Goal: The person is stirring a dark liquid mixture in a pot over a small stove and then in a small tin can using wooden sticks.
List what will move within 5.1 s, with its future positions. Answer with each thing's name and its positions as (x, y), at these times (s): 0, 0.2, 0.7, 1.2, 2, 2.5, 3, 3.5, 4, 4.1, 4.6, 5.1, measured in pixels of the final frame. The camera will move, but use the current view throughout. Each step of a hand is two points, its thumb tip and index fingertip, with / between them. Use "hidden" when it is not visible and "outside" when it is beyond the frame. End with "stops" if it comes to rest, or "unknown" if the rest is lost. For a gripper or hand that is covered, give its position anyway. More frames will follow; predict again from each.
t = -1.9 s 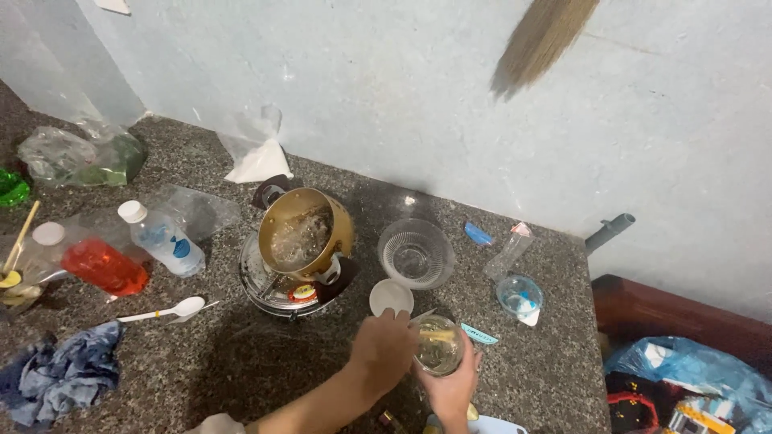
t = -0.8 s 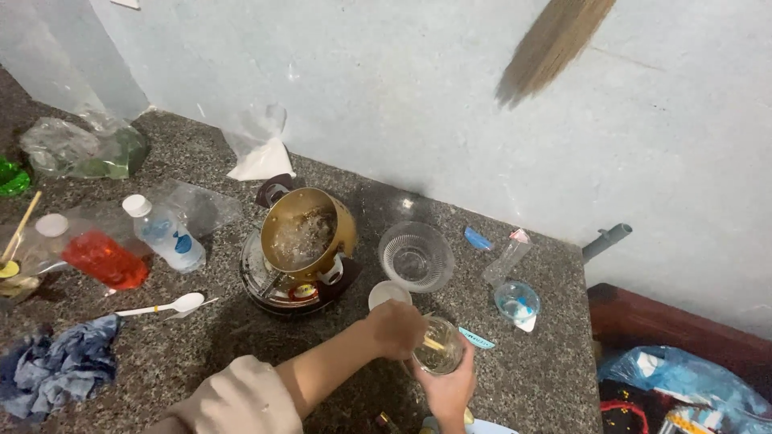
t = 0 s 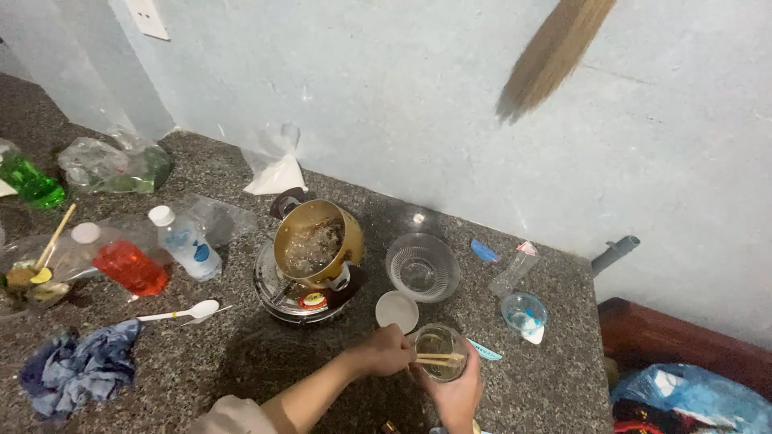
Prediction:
wooden chopstick: (437, 356) (437, 355) (437, 351) (462, 271) (601, 131) (462, 347) (449, 280) (395, 18) (281, 174) (285, 205) (285, 238) (271, 222)
wooden chopstick: (437, 362) (437, 364) (438, 361) (465, 282) (604, 156) (462, 352) (449, 287) (398, 32) (283, 179) (286, 210) (285, 242) (271, 225)
left hand: (410, 357)/(394, 357) (414, 360)/(398, 366) (415, 357)/(407, 374) (422, 283)/(427, 306) (503, 159)/(511, 189) (442, 339)/(409, 354) (416, 289)/(422, 291) (317, 52)/(329, 72) (251, 186)/(265, 188) (258, 217)/(268, 226) (257, 247)/(258, 254) (257, 219)/(251, 240)
right hand: (413, 362)/(458, 340) (416, 365)/(461, 340) (416, 365)/(466, 336) (417, 364)/(466, 337) (453, 341)/(454, 332) (481, 317)/(492, 301) (475, 399)/(503, 354) unknown

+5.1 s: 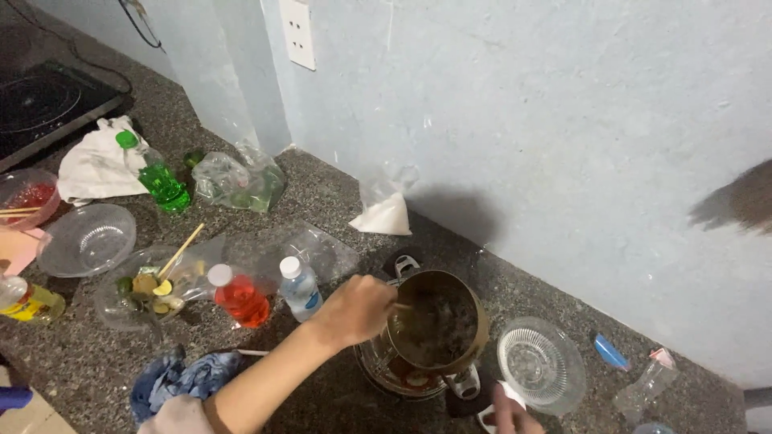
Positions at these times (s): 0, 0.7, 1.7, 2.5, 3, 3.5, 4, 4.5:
wooden chopstick: (401, 305) (396, 309) (408, 319) (402, 304) (414, 308) (403, 301) (400, 320) (388, 325)
wooden chopstick: (401, 309) (396, 314) (407, 323) (398, 315) (412, 313) (399, 310) (396, 337) (382, 331)
left hand: (386, 297)/(378, 323) (378, 308)/(394, 323) (396, 310)/(387, 318) (373, 299)/(370, 307) (385, 305)/(400, 315) (378, 299)/(368, 304) (385, 313)/(361, 328) (380, 330)/(377, 349)
right hand: (497, 385)/(484, 410) (482, 378)/(503, 411) (482, 371)/(498, 402) (484, 370)/(491, 401) (486, 371)/(484, 385) (484, 372)/(488, 402) (488, 368)/(511, 384) (378, 357)/(383, 353)

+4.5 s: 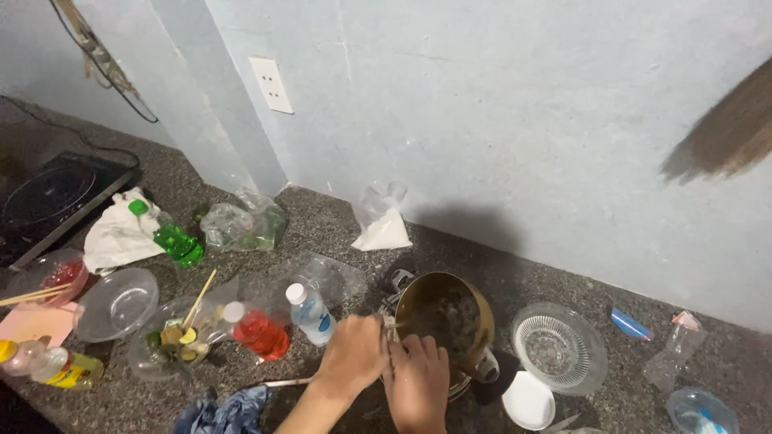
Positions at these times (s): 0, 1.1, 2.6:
wooden chopstick: (391, 328) (443, 320) (422, 317)
wooden chopstick: (386, 334) (402, 343) (384, 333)
left hand: (384, 334)/(384, 352) (378, 377)/(378, 383) (362, 347)/(367, 351)
right hand: (389, 361)/(394, 357) (449, 315)/(456, 321) (429, 311)/(439, 322)

